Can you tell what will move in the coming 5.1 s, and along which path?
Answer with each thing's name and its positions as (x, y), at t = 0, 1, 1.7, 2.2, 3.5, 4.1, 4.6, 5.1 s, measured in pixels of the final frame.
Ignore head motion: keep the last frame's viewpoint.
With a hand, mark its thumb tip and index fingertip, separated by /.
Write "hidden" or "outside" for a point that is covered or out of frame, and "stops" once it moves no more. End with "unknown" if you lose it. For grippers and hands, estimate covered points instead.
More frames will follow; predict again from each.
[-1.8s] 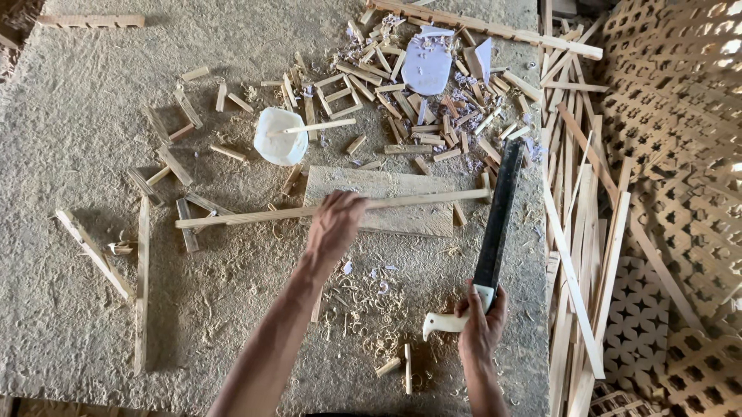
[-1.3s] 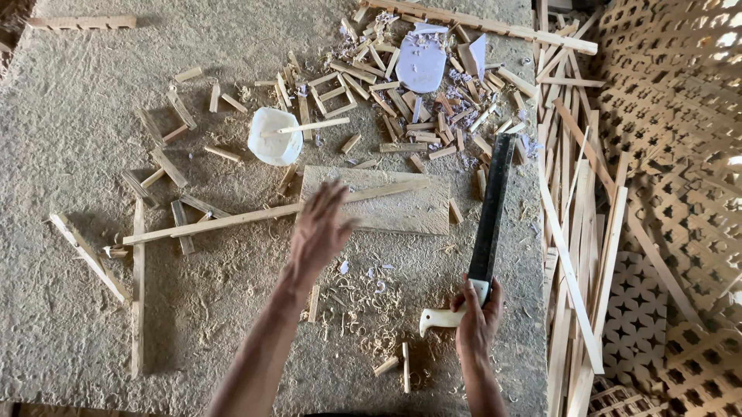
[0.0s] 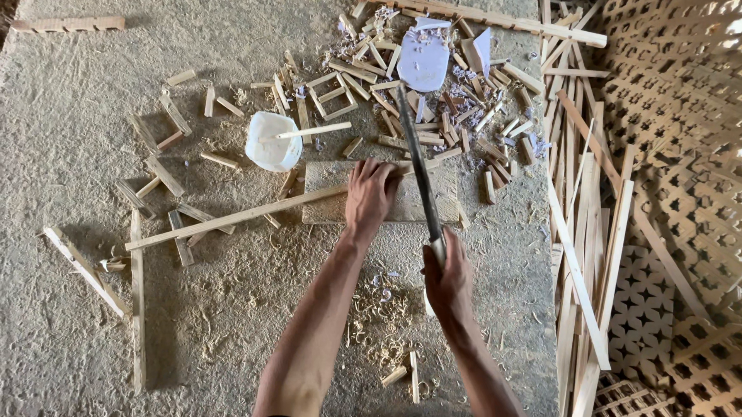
hand saw with white handle: (427, 199) (410, 186) (414, 189) (413, 188) (414, 193) (416, 201) stops
right hand: (430, 247)/(442, 230) (414, 236)/(420, 200) (417, 236)/(422, 201) (416, 231)/(420, 195) (419, 245)/(425, 207) (423, 255)/(426, 215) (422, 250)/(427, 210) (423, 257)/(429, 220)

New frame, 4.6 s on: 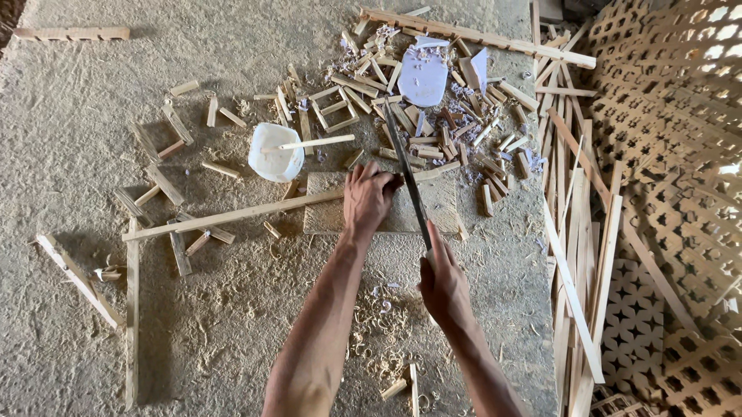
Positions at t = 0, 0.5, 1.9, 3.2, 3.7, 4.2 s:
hand saw with white handle: (419, 208) (417, 212) (420, 212) (416, 207) (416, 211) (424, 237)
right hand: (424, 261)/(428, 221) (424, 268)/(431, 232) (424, 258)/(435, 224) (413, 258)/(426, 218) (418, 262)/(425, 224) (430, 299)/(433, 260)

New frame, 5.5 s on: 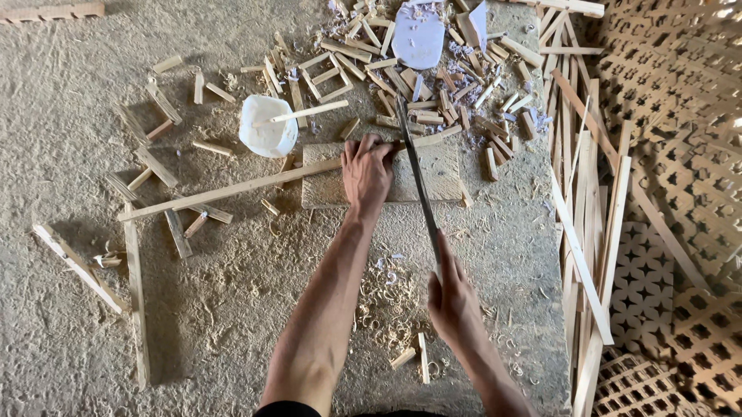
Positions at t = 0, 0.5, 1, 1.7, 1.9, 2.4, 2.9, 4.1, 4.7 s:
hand saw with white handle: (427, 211) (418, 176) (422, 194) (429, 214) (420, 185) (433, 221) (425, 198) (417, 187) (433, 227)
right hand: (434, 273)/(440, 233) (425, 234)/(426, 185) (430, 253)/(432, 208) (436, 268)/(440, 229) (427, 238)/(426, 194) (437, 284)/(442, 242) (433, 256)/(434, 209) (423, 240)/(424, 196) (438, 292)/(450, 250)

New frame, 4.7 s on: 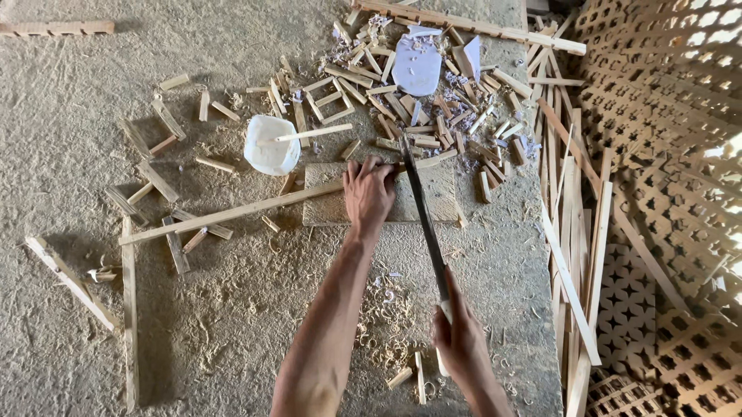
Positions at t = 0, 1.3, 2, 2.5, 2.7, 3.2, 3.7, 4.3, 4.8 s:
hand saw with white handle: (434, 249) (430, 214) (435, 224) (428, 220) (425, 217) (423, 213) (423, 204) (421, 204) (428, 223)
right hand: (438, 312)/(449, 271) (429, 264)/(448, 231) (434, 269)/(454, 237) (427, 264)/(446, 231) (425, 263)/(441, 231) (426, 264)/(439, 230) (421, 258)/(432, 217) (425, 253)/(438, 218) (434, 273)/(444, 238)

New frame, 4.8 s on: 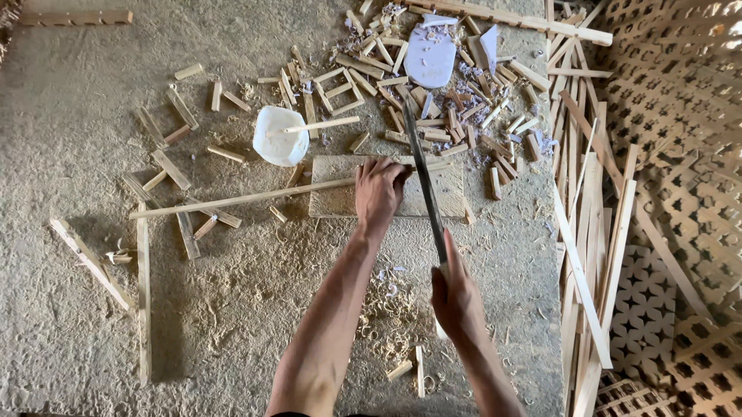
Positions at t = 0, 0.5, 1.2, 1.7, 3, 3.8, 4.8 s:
hand saw with white handle: (434, 217) (437, 224) (435, 224) (427, 187) (430, 205) (425, 193) (455, 244)
right hand: (438, 267)/(449, 233) (440, 280)/(448, 241) (438, 277)/(448, 240) (427, 240)/(436, 199) (432, 262)/(439, 223) (428, 247)/(434, 206) (463, 299)/(485, 260)

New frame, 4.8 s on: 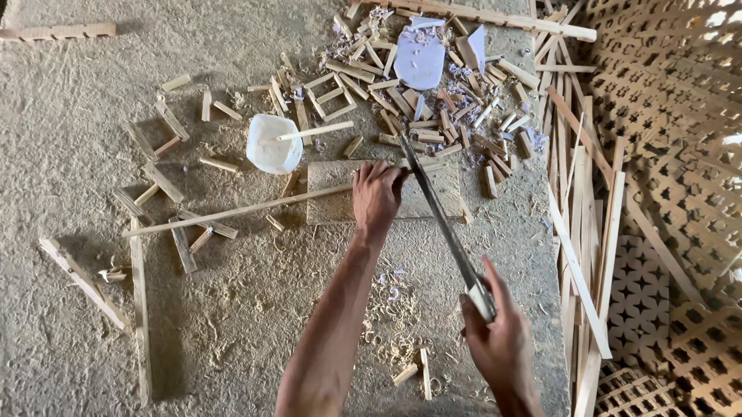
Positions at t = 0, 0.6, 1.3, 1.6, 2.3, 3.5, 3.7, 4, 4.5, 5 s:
hand saw with white handle: (454, 247) (467, 216) (434, 206) (430, 201) (426, 195) (424, 194) (424, 204) (423, 206) (425, 216) (421, 192)
right hand: (466, 302)/(486, 262) (485, 285)/(505, 247) (442, 252)/(456, 230) (435, 250)/(450, 223) (427, 246)/(436, 205) (427, 250)/(430, 204) (430, 262)/(432, 217) (428, 264)/(430, 217) (430, 274)/(432, 227) (425, 235)/(430, 193)

